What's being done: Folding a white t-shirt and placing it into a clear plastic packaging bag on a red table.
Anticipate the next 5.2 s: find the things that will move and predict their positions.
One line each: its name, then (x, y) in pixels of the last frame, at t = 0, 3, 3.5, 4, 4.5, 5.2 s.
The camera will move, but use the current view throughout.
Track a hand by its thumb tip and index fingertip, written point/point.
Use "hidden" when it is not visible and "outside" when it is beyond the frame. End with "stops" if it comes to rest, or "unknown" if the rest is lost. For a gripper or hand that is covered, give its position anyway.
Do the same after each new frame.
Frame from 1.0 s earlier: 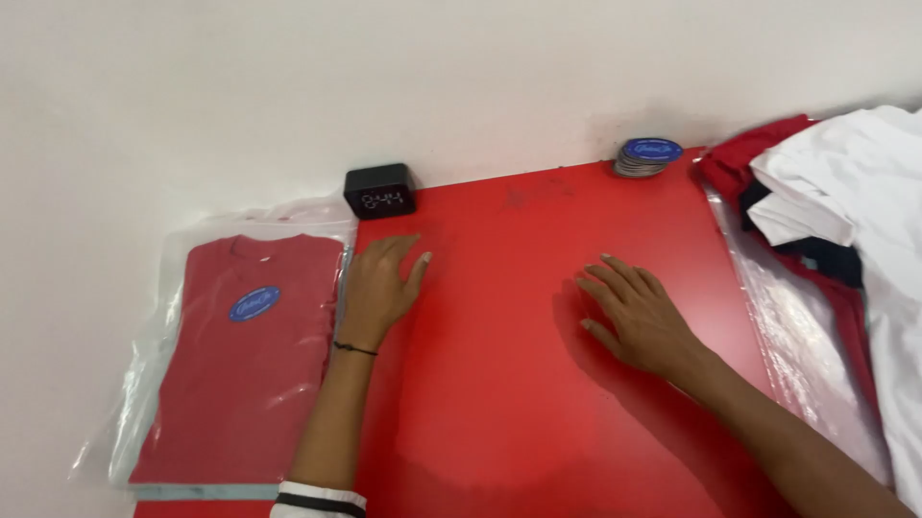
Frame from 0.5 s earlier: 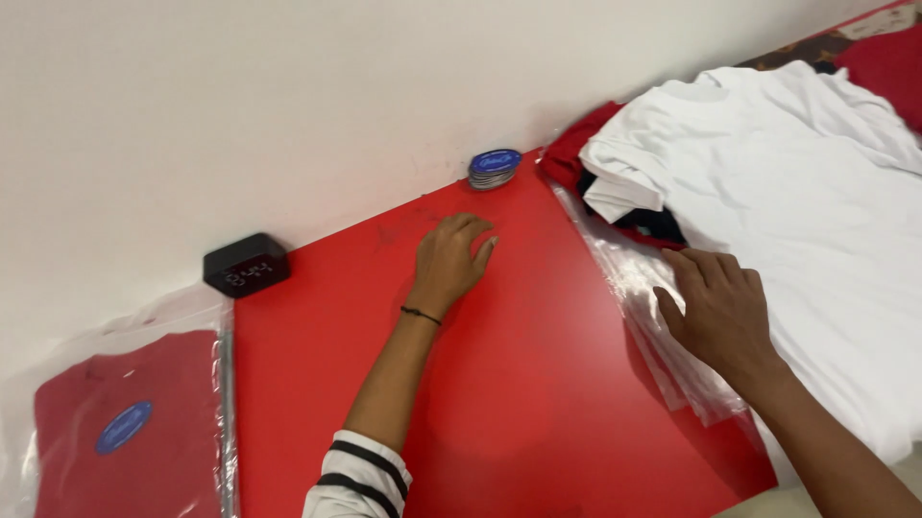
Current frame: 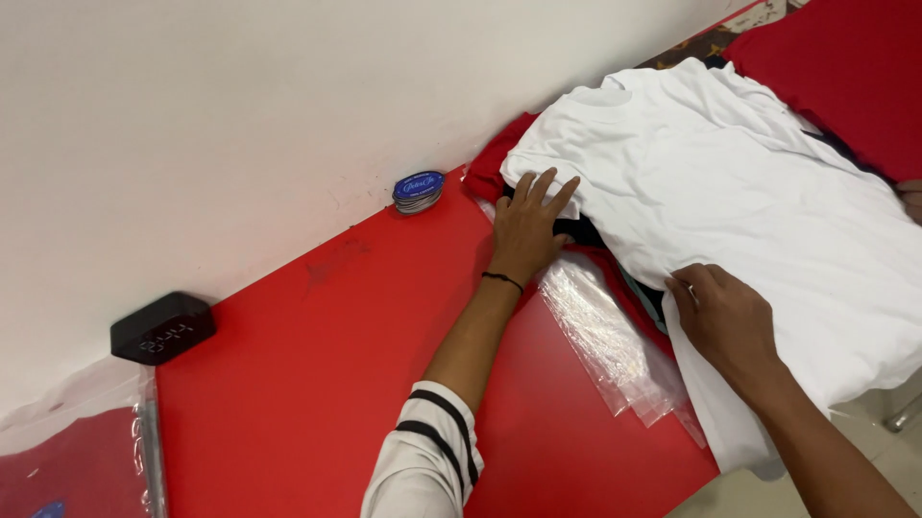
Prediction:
white t-shirt: (742, 237) (448, 219) (380, 332) (325, 425) (387, 423) (354, 428)
left hand: (563, 238)/(574, 181) outside unknown

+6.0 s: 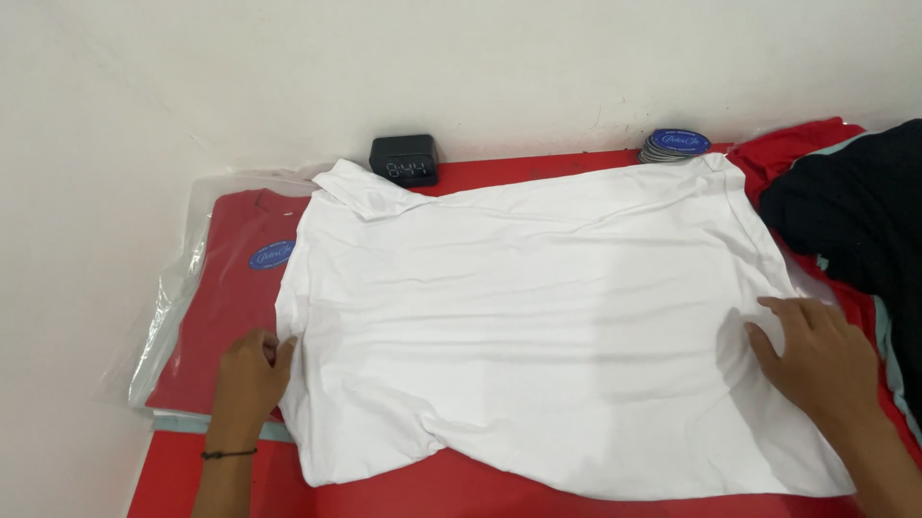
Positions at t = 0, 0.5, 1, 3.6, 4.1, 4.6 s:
white t-shirt: (533, 331) (534, 330) (527, 333) (530, 319) (527, 305) (533, 303)
left hand: (291, 342)/(279, 352) (295, 385)/(281, 405) (315, 414)/(306, 376) (233, 427)/(240, 412) (241, 370)/(246, 364) (304, 317)/(295, 323)
right hand: (755, 328)/(771, 301) (777, 372)/(802, 385) (790, 395)/(805, 344) unknown

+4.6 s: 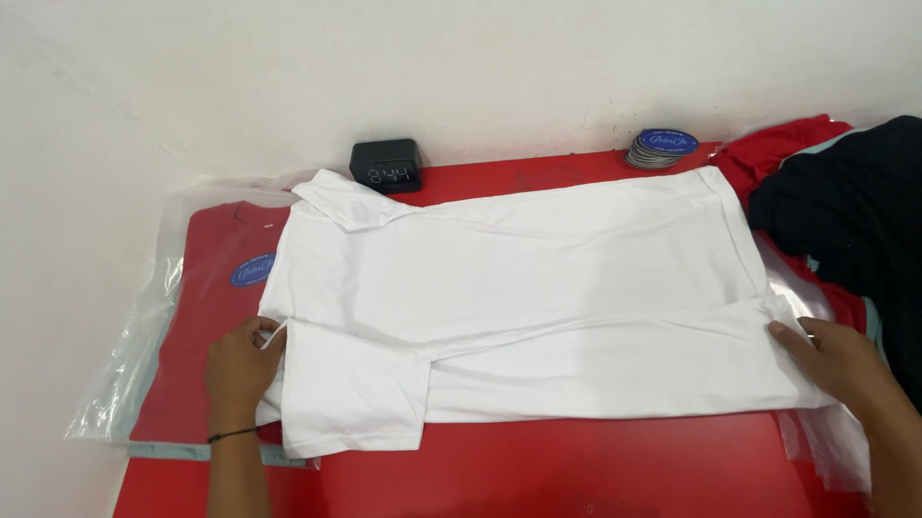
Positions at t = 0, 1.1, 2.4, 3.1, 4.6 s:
left hand: (286, 329)/(277, 336) (302, 291)/(292, 304) (300, 350)/(272, 352) (252, 387)/(240, 395) (301, 257)/(289, 253)
right hand: (773, 323)/(793, 334) (773, 328)/(796, 352) (771, 328)/(792, 358) (766, 324)/(789, 332) (760, 326)/(784, 325)

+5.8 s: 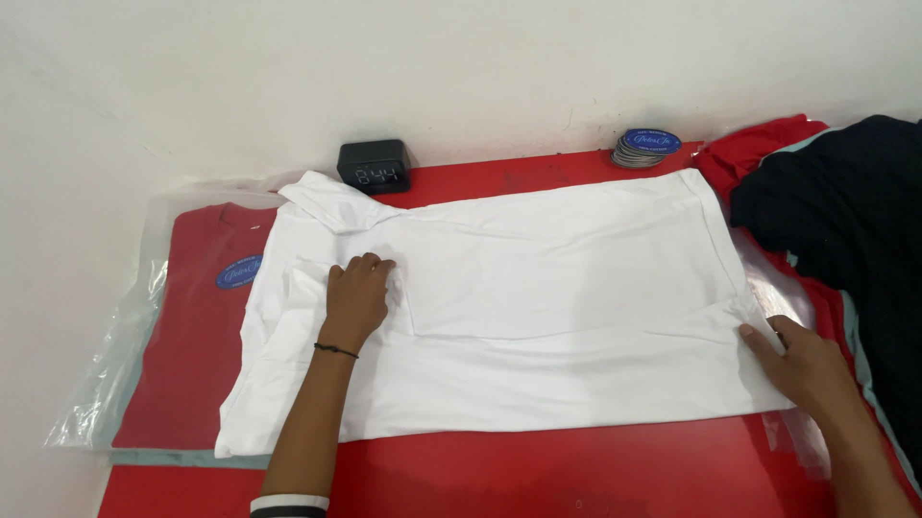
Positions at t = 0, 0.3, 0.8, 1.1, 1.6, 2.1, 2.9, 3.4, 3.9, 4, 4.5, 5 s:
left hand: (366, 289)/(387, 270) (376, 265)/(377, 261) (282, 350)/(243, 355) (260, 371)/(232, 405) (262, 363)/(237, 361) (372, 359)/(341, 315) (292, 300)/(272, 296) (296, 282)/(295, 273) (280, 276)/(285, 266) (278, 280)/(286, 266) (280, 316)/(281, 301) (269, 437)/(282, 421)
right hand: (744, 326)/(772, 320) (758, 323)/(768, 327) (743, 320)/(766, 315) (735, 315)/(766, 312) (729, 320)/(758, 300) (644, 373)/(633, 318) (591, 300)/(601, 258) (390, 292)/(389, 267) (393, 273)/(393, 259) (394, 276)/(392, 260) (396, 310)/(390, 302) (390, 399)/(389, 400)

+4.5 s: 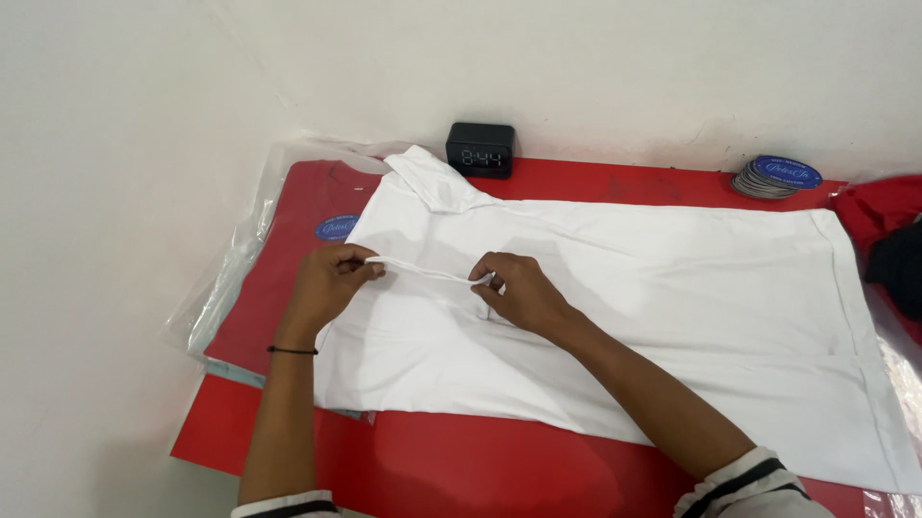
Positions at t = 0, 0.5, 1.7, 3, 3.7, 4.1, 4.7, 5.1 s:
left hand: (376, 271)/(379, 257) (345, 380)/(358, 369) (430, 367)/(415, 321) (409, 361)/(388, 312) (425, 348)/(402, 298) (427, 349)/(401, 298) (441, 342)/(424, 299) (446, 347)/(448, 309)
right hand: (482, 289)/(478, 280) (462, 372)/(460, 373) (458, 409)/(460, 405) (805, 403)/(853, 356) (813, 366)/(828, 350) (854, 358)/(858, 359) (721, 360)/(721, 323) (557, 410)/(546, 356)

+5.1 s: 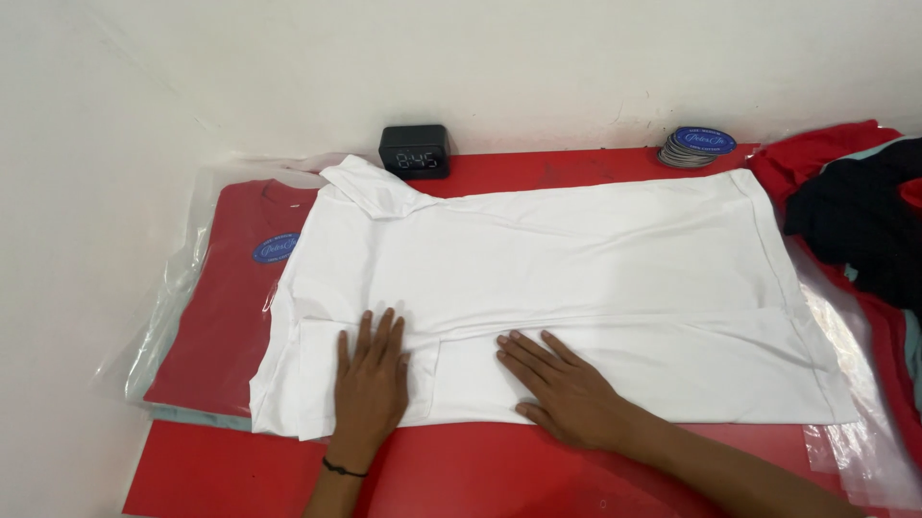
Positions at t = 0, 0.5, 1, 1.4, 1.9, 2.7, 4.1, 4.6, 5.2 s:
white t-shirt: (540, 302) (536, 303) (535, 304) (539, 305) (537, 305) (538, 304) (552, 305) (544, 331) (542, 330)
left hand: (402, 357)/(400, 319) (389, 360)/(367, 312) (391, 359)/(353, 311) (468, 372)/(460, 322) (406, 358)/(370, 313) (363, 273)/(359, 259) (341, 229)/(347, 213) (351, 366)/(334, 341) (341, 268)/(316, 269)
right hand: (518, 404)/(500, 352) (696, 377)/(695, 315) (768, 357)/(800, 308) (580, 373)/(572, 315) (607, 372)/(601, 310) (765, 271)/(794, 235) (748, 196)/(752, 192) (774, 277)/(776, 267) (765, 270)/(758, 241)

